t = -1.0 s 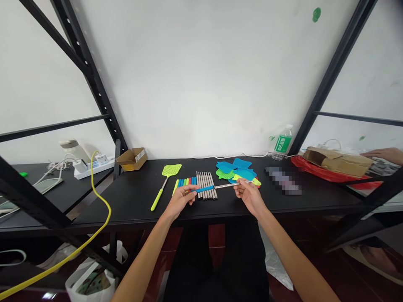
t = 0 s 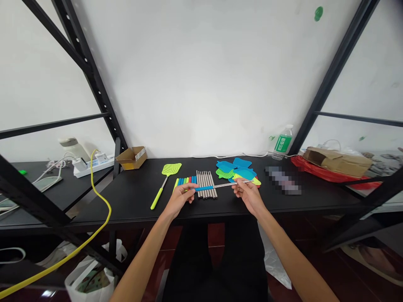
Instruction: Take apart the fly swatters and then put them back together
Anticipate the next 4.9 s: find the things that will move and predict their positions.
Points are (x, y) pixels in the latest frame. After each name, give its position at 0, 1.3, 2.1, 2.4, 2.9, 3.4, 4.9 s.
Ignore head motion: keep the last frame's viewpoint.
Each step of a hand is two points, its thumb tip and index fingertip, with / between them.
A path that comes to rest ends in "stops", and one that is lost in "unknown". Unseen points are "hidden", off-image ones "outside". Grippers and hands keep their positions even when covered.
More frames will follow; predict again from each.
right hand: (238, 180)/(235, 181) (237, 181)/(234, 183) (245, 177)/(236, 180) (247, 177)/(238, 180) (244, 178)/(236, 181) (242, 179)/(234, 180) (231, 186)/(231, 185)

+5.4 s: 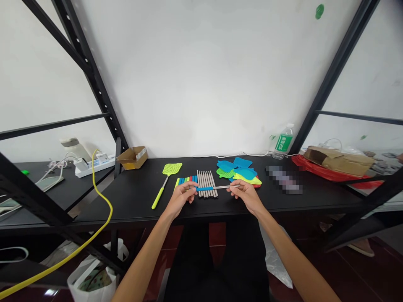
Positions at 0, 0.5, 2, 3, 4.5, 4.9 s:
metal swatter rod: (224, 186) (221, 179) stops
right hand: (230, 187)/(231, 186) (240, 182)/(238, 178) (257, 175)/(258, 178) (254, 178)/(256, 181) (258, 177)/(259, 183) (258, 177)/(259, 183)

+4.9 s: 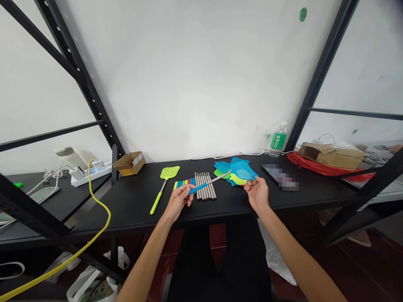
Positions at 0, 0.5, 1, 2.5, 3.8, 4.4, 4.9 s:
metal swatter rod: (219, 178) (220, 180) (219, 180) (215, 183) (215, 185) (212, 183) (212, 184)
blue swatter head: (243, 170) (244, 172) (246, 173) (239, 174) stops
right hand: (255, 177)/(256, 182) (255, 177)/(257, 184) (256, 179)/(258, 185) (249, 178)/(253, 185) (248, 176)/(247, 169) stops

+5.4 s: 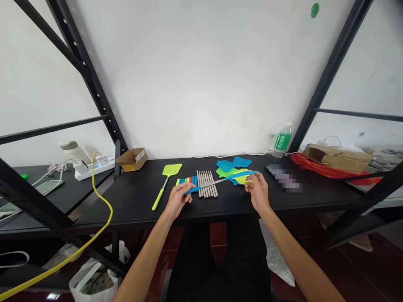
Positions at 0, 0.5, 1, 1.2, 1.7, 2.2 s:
metal swatter rod: (213, 183) (213, 182) (215, 186) (214, 187) (216, 188) (160, 169)
blue swatter head: (242, 174) (242, 174) (241, 178) (239, 179) (239, 182) (169, 155)
left hand: (193, 185)/(195, 188) (192, 185)/(194, 188) (195, 187)/(197, 190) (198, 190)/(198, 191) (201, 197)/(203, 191) (157, 182)/(163, 174)
right hand: (249, 175)/(252, 176) (250, 174)/(251, 176) (249, 175)/(246, 178) (247, 176)/(246, 182) (245, 179)/(245, 186) (237, 183)/(232, 184)

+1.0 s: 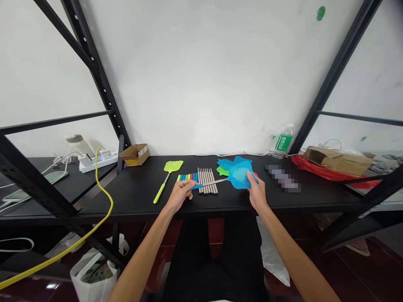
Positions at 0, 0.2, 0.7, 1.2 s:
metal swatter rod: (215, 182) (214, 183) (215, 184) (162, 163)
blue swatter head: (241, 175) (239, 176) (238, 179) (172, 150)
left hand: (195, 182)/(198, 185) (198, 185)/(198, 186) (201, 192)/(203, 186) (159, 176)/(165, 169)
right hand: (248, 172)/(246, 176) (247, 174)/(246, 179) (245, 176)/(245, 183) (237, 180)/(232, 182)

